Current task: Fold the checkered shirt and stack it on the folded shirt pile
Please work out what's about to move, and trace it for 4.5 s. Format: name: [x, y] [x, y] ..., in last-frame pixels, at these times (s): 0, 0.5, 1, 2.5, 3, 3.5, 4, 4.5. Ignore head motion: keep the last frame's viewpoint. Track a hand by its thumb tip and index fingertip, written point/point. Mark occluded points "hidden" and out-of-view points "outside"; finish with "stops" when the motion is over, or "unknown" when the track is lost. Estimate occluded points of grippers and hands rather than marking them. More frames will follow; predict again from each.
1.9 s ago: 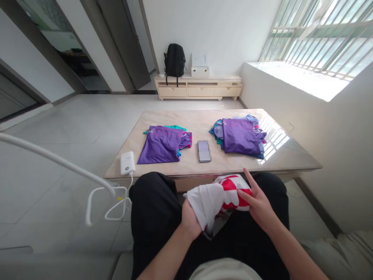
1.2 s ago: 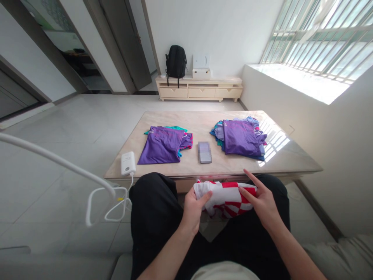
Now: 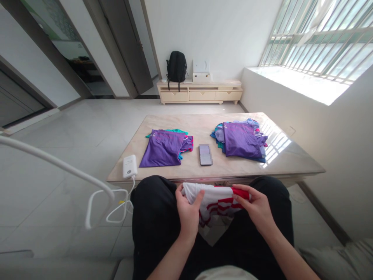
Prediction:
red and white checkered shirt: [216, 201] [226, 200] [229, 199] [240, 135] [237, 136] stops
purple shirt with pink stripes: [165, 148] [165, 148] [165, 148] [165, 148] [165, 148] [165, 146] [181, 153] [211, 203]
left hand: [202, 190]/[185, 183] [214, 201]/[211, 190] [207, 198]/[214, 198] [234, 148]/[234, 150] [172, 154]/[167, 151] [175, 158]/[174, 156] [202, 183]/[204, 176] [208, 183]/[206, 186]
right hand: [233, 195]/[233, 187] [239, 193]/[239, 185] [239, 192]/[238, 189] [258, 148]/[257, 148] [254, 161]/[251, 161] [241, 161]/[238, 160] [212, 187]/[203, 189] [207, 193]/[203, 195]

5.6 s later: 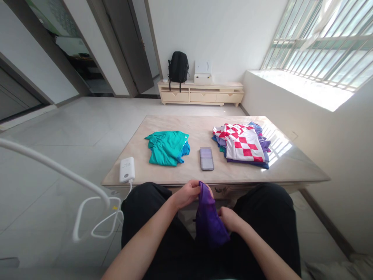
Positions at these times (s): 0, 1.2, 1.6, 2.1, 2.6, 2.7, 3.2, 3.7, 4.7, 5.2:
purple shirt with pink stripes: [209, 219] [244, 205] [229, 209] [216, 211] [229, 203] [229, 203] [239, 201] [238, 204] [235, 205] [238, 201]
left hand: [206, 187]/[212, 194] [223, 212]/[222, 194] [216, 198]/[217, 188] [219, 203]/[219, 188] [213, 196]/[216, 192] [210, 193]/[214, 188] [209, 194]/[214, 186] [213, 197]/[216, 194] [203, 203]/[210, 204] [198, 195]/[207, 192]
right hand: [216, 217]/[220, 222] [261, 184]/[251, 181] [249, 190]/[243, 188] [222, 222]/[219, 202] [240, 195]/[234, 192] [245, 193]/[238, 193] [269, 187]/[267, 183] [273, 188]/[267, 183] [260, 187]/[255, 186] [282, 186]/[274, 183]

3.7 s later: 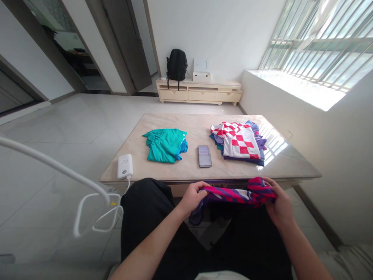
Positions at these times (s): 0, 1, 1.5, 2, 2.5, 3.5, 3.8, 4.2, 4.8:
purple shirt with pink stripes: [233, 197] [230, 198] [232, 193] [221, 200] [219, 207] [215, 205] [213, 208] [212, 204] [214, 200]
left hand: [209, 192]/[212, 190] [200, 199]/[206, 199] [195, 189]/[203, 187] [184, 197]/[192, 195] [185, 201]/[187, 192] [186, 197]/[184, 196] [183, 195]/[181, 198] [180, 192]/[181, 194] [173, 186]/[177, 188]
right hand: [266, 183]/[261, 178] [254, 181]/[249, 181] [274, 181]/[268, 177] [263, 184]/[256, 185] [253, 204]/[244, 192] [247, 190]/[242, 192] [244, 211]/[239, 200] [248, 187]/[251, 200] [254, 186]/[248, 186]

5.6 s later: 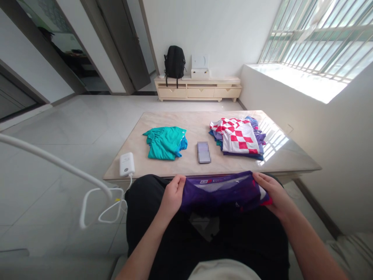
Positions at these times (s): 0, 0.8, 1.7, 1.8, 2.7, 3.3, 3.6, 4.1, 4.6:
purple shirt with pink stripes: [220, 194] [215, 201] [218, 197] [219, 197] [219, 207] [216, 199] [217, 197] [211, 204] [212, 206]
left hand: [185, 177]/[187, 182] [213, 186]/[216, 191] [219, 195]/[220, 192] [220, 196]/[221, 192] [222, 206]/[222, 206] [204, 194]/[205, 192] [200, 185]/[202, 183] stops
right hand: [251, 174]/[250, 181] [218, 192]/[218, 196] [219, 191]/[221, 192] [220, 192]/[222, 193] [226, 203]/[219, 182] [229, 192]/[226, 189] [229, 193]/[227, 188] [217, 207]/[215, 201] [222, 204]/[211, 189]

